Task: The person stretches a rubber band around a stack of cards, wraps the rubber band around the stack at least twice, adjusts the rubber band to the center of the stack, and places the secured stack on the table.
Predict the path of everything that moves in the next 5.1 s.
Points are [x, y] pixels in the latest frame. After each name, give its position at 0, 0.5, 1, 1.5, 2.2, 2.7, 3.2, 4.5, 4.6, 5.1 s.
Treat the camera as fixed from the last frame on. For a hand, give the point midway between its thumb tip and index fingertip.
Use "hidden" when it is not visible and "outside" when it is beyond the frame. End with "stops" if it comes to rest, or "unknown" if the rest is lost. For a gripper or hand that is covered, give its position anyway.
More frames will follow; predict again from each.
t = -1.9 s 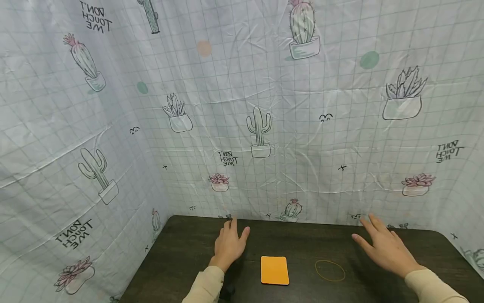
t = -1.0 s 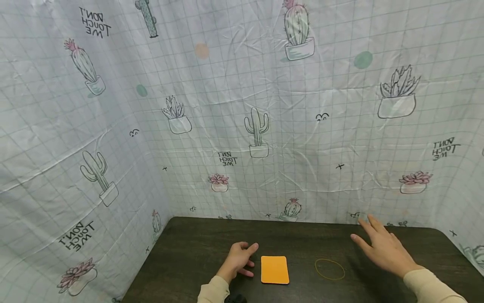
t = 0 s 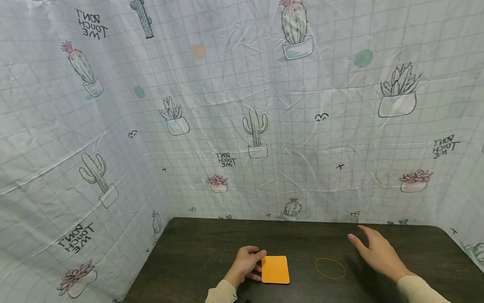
stack of orange cards: [275, 269] [275, 269] [275, 269] [276, 269] [276, 270] [277, 269] [277, 268] [291, 269] [293, 271] [299, 279]
left hand: [271, 249] [273, 250] [276, 254] [278, 256] [277, 261] [277, 260] [277, 258] [292, 258] [294, 259] [299, 264]
right hand: [360, 228] [360, 230] [354, 237] [350, 247] [342, 253] [341, 257] [340, 258] stops

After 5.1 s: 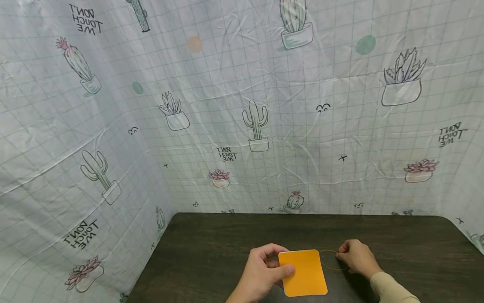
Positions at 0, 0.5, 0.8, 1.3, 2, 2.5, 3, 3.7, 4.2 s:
yellow rubber band: [334, 260] [333, 260] [333, 260] [332, 260] [333, 240] [333, 238] [330, 239] [333, 241] [328, 243]
right hand: [345, 254] [346, 254] [349, 255] [345, 250] [340, 231] [342, 227] [337, 235] [337, 231] [328, 234]

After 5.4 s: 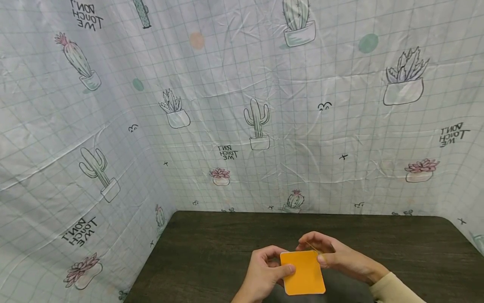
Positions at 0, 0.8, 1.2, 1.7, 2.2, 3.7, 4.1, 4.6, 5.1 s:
stack of orange cards: [302, 273] [303, 272] [301, 271] [297, 267] [292, 259] [286, 251] stops
yellow rubber band: [313, 249] [305, 257] [302, 260] [298, 259] [294, 255] [287, 266] [287, 267] [284, 262] [286, 258]
left hand: [302, 259] [302, 258] [301, 258] [297, 255] [293, 250] [285, 243] stops
right hand: [315, 246] [307, 253] [306, 258] [303, 258] [301, 257] [297, 301] [294, 302] [287, 292] [286, 282]

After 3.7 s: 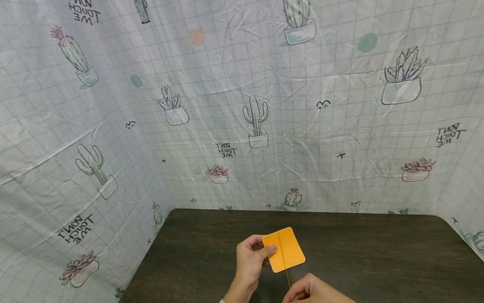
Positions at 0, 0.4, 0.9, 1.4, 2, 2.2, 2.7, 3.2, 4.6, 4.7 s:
stack of orange cards: [284, 249] [283, 250] [284, 249] [287, 249] [286, 246] [285, 245] [282, 244] [280, 243] [274, 235] [274, 236]
yellow rubber band: [285, 263] [285, 264] [282, 259] [284, 256] [284, 243] [286, 242] [286, 240] [284, 243] [279, 249] [279, 250]
left hand: [283, 241] [283, 241] [284, 241] [285, 241] [284, 240] [284, 239] [282, 237] [280, 237] [273, 229] [273, 230]
right hand: [294, 298] [291, 299] [285, 290] [284, 280] [293, 259] [297, 253] [307, 245] stops

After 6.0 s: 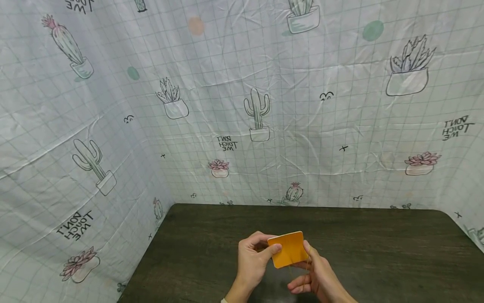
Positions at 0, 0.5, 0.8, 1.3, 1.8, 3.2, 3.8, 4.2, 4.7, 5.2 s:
right hand: [307, 245] [306, 244] [306, 243] [306, 242] [307, 242] [300, 244] [296, 248] [296, 248] [301, 242] [303, 247]

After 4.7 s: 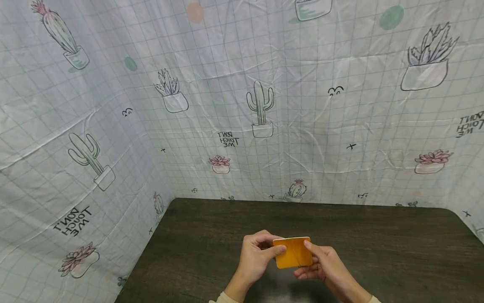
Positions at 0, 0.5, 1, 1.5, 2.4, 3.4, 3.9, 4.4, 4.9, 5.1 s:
stack of orange cards: [293, 252] [295, 259] [297, 256] [297, 257] [283, 236] [289, 258] [290, 255] [292, 245] [290, 245] [288, 252]
yellow rubber band: [298, 255] [300, 259] [300, 257] [301, 258] [285, 237] [292, 262] [292, 258] [294, 245] [292, 244] [289, 253]
left hand: [293, 241] [297, 247] [297, 243] [299, 245] [282, 229] [302, 234] [298, 233] [300, 243] [302, 247] [293, 233]
right hand: [305, 243] [307, 248] [309, 246] [306, 246] [312, 239] [305, 241] [307, 240] [314, 234] [311, 236] [309, 241]

